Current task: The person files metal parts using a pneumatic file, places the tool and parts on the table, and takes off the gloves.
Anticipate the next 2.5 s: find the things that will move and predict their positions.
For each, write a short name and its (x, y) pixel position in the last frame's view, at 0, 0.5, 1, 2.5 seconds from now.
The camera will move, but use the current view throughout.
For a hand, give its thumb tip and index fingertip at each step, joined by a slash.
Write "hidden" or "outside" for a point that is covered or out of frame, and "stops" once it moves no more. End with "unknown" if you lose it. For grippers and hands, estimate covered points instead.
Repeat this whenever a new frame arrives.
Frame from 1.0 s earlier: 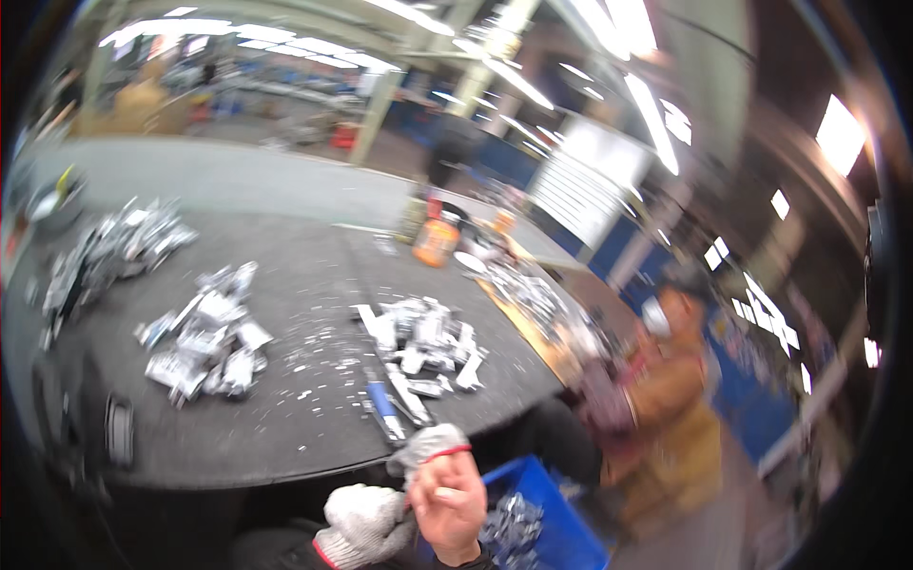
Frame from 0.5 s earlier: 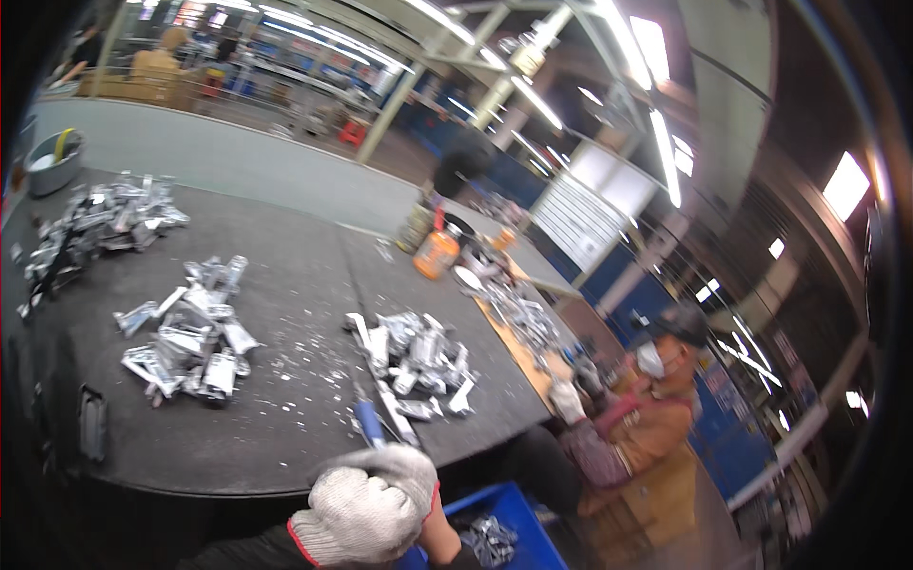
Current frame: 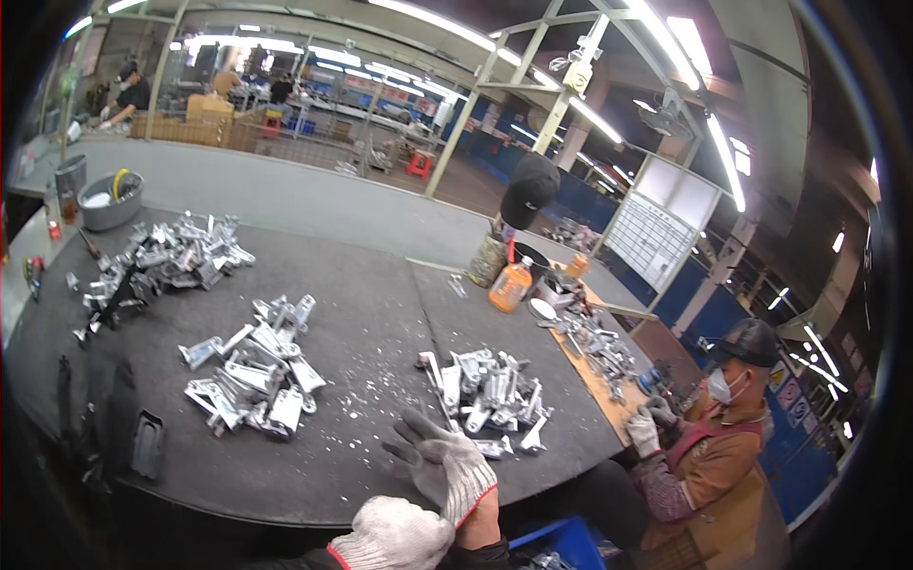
white knit work glove with red cuff: (448, 465) (475, 493) (485, 482) (399, 443)
left hand: (441, 546)/(428, 543) (443, 563)/(432, 560) (432, 556)/(427, 550) (445, 497)/(473, 472)
right hand: (425, 449)/(407, 426) (469, 459)/(441, 464) (509, 446)/(480, 425) (356, 457)/(369, 444)

